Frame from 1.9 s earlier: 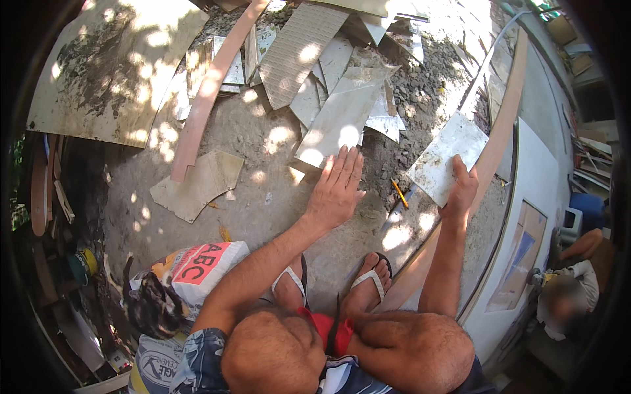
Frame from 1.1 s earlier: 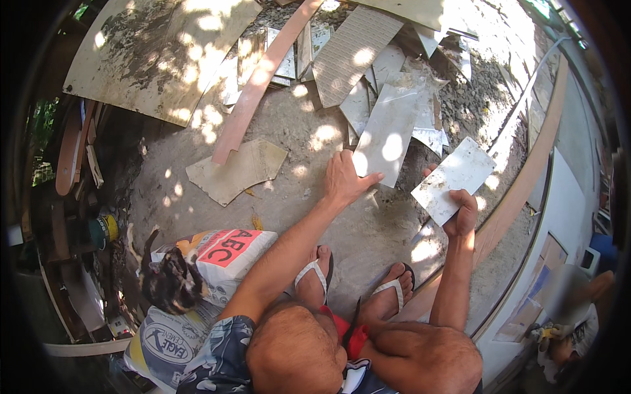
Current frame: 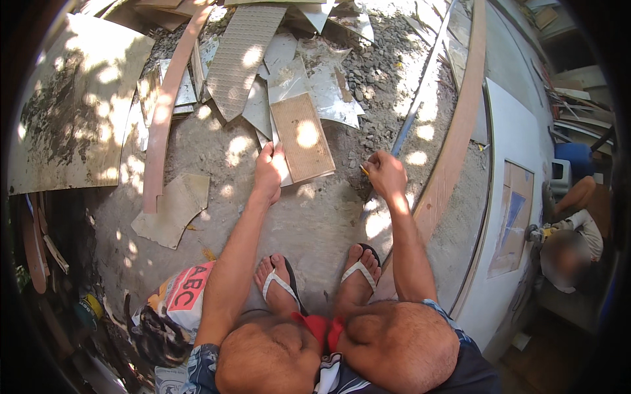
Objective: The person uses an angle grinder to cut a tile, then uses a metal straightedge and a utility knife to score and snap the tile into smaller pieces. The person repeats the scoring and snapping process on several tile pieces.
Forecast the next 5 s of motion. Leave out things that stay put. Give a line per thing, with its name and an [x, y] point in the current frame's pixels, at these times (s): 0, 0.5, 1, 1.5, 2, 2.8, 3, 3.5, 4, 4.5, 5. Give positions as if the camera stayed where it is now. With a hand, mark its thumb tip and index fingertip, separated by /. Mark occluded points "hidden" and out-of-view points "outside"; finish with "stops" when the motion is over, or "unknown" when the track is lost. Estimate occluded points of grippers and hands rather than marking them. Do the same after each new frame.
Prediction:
small rectangular tile, white with tan back: [302, 137] [351, 154] [429, 185] [434, 190] [431, 186] stops
long gray tile piece: [288, 91] [387, 95] [451, 148] [460, 159] stops
yellow pencil: [365, 170] [424, 177] [462, 200] [456, 226] [440, 228] [434, 231] [435, 232] stops
left hand: [277, 143]/[285, 141] [343, 155]/[339, 146] [422, 178]/[416, 175] [425, 187]/[418, 159] [404, 208]/[401, 200] [398, 204]/[403, 190] [397, 204]/[404, 191] [400, 205]/[405, 193] stops
right hand: [360, 165]/[368, 160] [419, 183]/[411, 181] [440, 197]/[449, 206] [437, 217]/[445, 211] [425, 221]/[436, 212] [421, 222]/[433, 216] [422, 222]/[432, 217] [422, 226]/[430, 220] stops

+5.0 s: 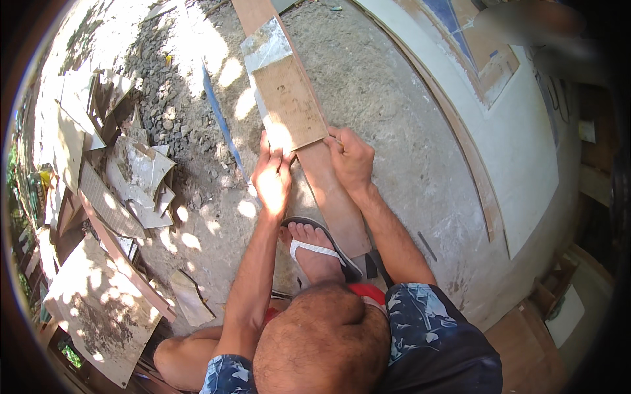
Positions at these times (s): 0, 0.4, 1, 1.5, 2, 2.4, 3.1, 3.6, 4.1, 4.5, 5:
small rectangular tile, white with tan back: [290, 102] [290, 104] [289, 103] [288, 103] [289, 102] [292, 104] [294, 105] [303, 102] [305, 105] stops
long gray tile piece: [266, 51] [268, 50] [268, 50] [266, 51] [268, 50] [269, 51] [269, 53] [274, 56] [272, 63] [275, 60] [280, 57]
yellow pencil: [334, 140] [336, 140] [329, 148] [328, 152] [329, 151] [339, 144] [353, 138] [274, 42] [264, 52] [285, 47] [296, 36]
left hand: [286, 153]/[279, 144] [286, 154]/[277, 142] [290, 136]/[262, 108] [291, 136]/[263, 108] [292, 136]/[264, 108] [286, 127]/[257, 100] [291, 118]/[278, 112] [296, 122]/[286, 122] stops
right hand: [328, 138]/[333, 135] [327, 138]/[332, 131] [328, 143]/[328, 132] [325, 143]/[327, 131] [326, 143]/[329, 131] [328, 140]/[331, 131] [342, 126]/[348, 124] [277, 48]/[274, 41] [258, 52]/[265, 56] [279, 49]/[286, 51] [291, 43]/[298, 41]

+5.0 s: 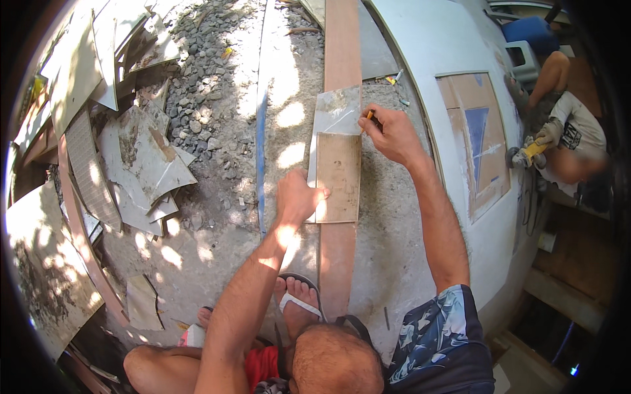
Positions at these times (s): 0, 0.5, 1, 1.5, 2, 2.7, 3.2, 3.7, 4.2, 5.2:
yellow pencil: [369, 116] [339, 116] [341, 105] [337, 113] [319, 137] [322, 103] [328, 88] [352, 170] [355, 173] [325, 188]
left hand: [325, 193]/[310, 184] [328, 192]/[311, 184] [330, 192]/[312, 184] [329, 192]/[313, 185] [327, 190]/[313, 184] [329, 189]/[312, 184] [331, 189]/[313, 185] [327, 186]/[305, 172] [340, 146]/[361, 123] [345, 157]/[367, 153]
right hand: [362, 121]/[367, 121] [344, 124]/[348, 119] [333, 111]/[338, 112] [335, 120]/[342, 115] [313, 146]/[321, 141] [315, 109]/[320, 104] [323, 95]/[327, 89] [348, 173]/[347, 163] [348, 175]/[350, 162] [320, 192]/[321, 181]

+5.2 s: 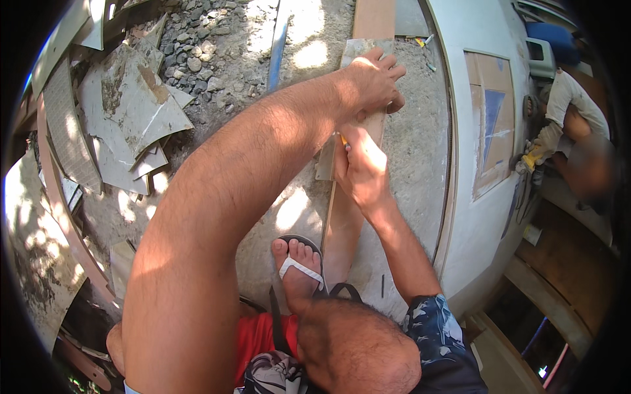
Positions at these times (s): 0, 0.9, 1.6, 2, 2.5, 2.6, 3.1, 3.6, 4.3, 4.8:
small rectangular tile, white with tan back: [360, 133] [358, 135] [363, 134] [394, 176] [384, 190] [386, 185] [383, 208] [385, 202] stops
long gray tile piece: [357, 64] [356, 63] [366, 72] [345, 104] [290, 83] [247, 89] [84, 271] [145, 265] [134, 280] [134, 280]
yellow pencil: [344, 142] [337, 159] [369, 134] [410, 182] [394, 197] [398, 195] [403, 153] [294, 146] [207, 122] [320, 215]
left hand: [363, 112]/[387, 111] [361, 112]/[385, 109] [312, 115]/[307, 106] [319, 103]/[319, 101] [238, 103]/[252, 86] [204, 107]/[225, 91] [84, 281]/[83, 266] [137, 272]/[138, 266] [168, 251]/[154, 232] [159, 206]/[161, 180]
right hand: [338, 147]/[341, 134] [332, 165]/[334, 148] [337, 144]/[371, 144] [375, 187]/[402, 188] [368, 205]/[393, 203] [372, 201]/[397, 196] [380, 159]/[401, 147] [276, 160]/[291, 146] [186, 134]/[198, 132] [314, 220]/[318, 216]

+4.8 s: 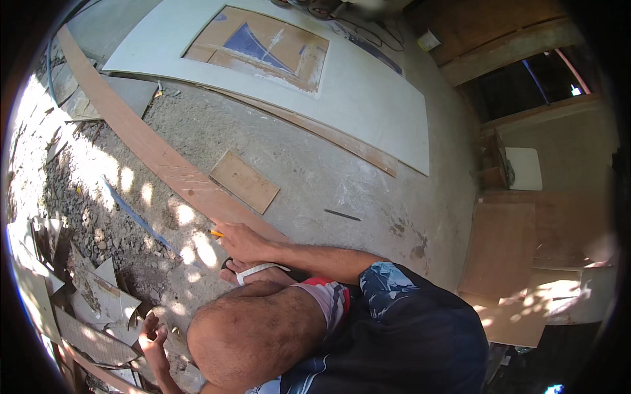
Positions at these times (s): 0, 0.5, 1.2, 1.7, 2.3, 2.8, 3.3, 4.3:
yellow pencil: [217, 233] [356, 207] [153, 260] [213, 250] [213, 214] hidden hidden [211, 247]
thin dark metal strip: [342, 215] [340, 209] [132, 279] [188, 268] [189, 223] [174, 207] [177, 245] [181, 257]
irregular dirty white tile shard: [107, 295] [90, 285] [109, 295] [167, 255] [178, 228] [175, 236] stops
left hand: [159, 327]/[149, 315] [150, 315]/[153, 311] [146, 294]/[146, 289] [202, 273]/[199, 264] [208, 261]/[208, 255] [206, 269]/[207, 262] stops
right hand: [216, 240]/[218, 235] [349, 215]/[352, 207] [154, 264]/[145, 264] [212, 248]/[196, 256] [214, 213]/[203, 215] [198, 194]/[190, 195] [207, 227]/[187, 237] [205, 235]/[183, 239]

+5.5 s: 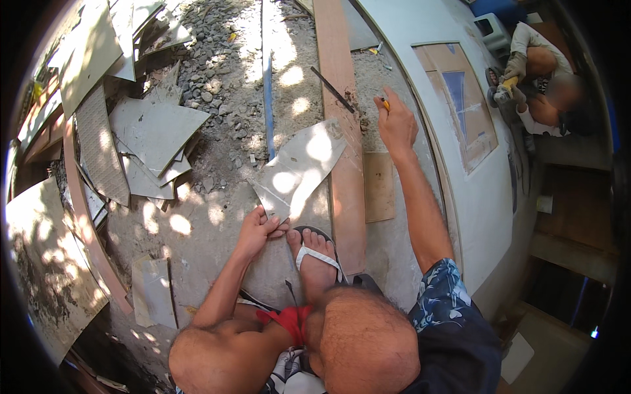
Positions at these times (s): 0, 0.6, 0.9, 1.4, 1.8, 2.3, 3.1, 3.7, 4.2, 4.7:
small rectangular tile, white with tan back: [379, 186] [387, 178] [405, 184] [351, 153] [347, 163] stops
yellow pencil: [385, 103] [385, 195] [414, 200] [354, 175] [385, 183] [373, 191] [371, 199] stops
irregular dirty white tile shard: [301, 169] [325, 146] [330, 167] [362, 164] stops
left hand: [277, 217]/[279, 210] [263, 149]/[268, 147] [290, 148]/[290, 150] [307, 132]/[298, 126] [326, 161]/[319, 147] [317, 193]/[315, 159] [330, 211]/[318, 160] [317, 201]/[312, 159] [302, 194]/[308, 158] [315, 197]/[305, 157]
right hand: [375, 108]/[386, 89] [368, 199]/[403, 177] [394, 202]/[428, 184] [334, 183]/[368, 157] [370, 181]/[376, 186] [352, 206]/[369, 172] [358, 208]/[363, 177] stops

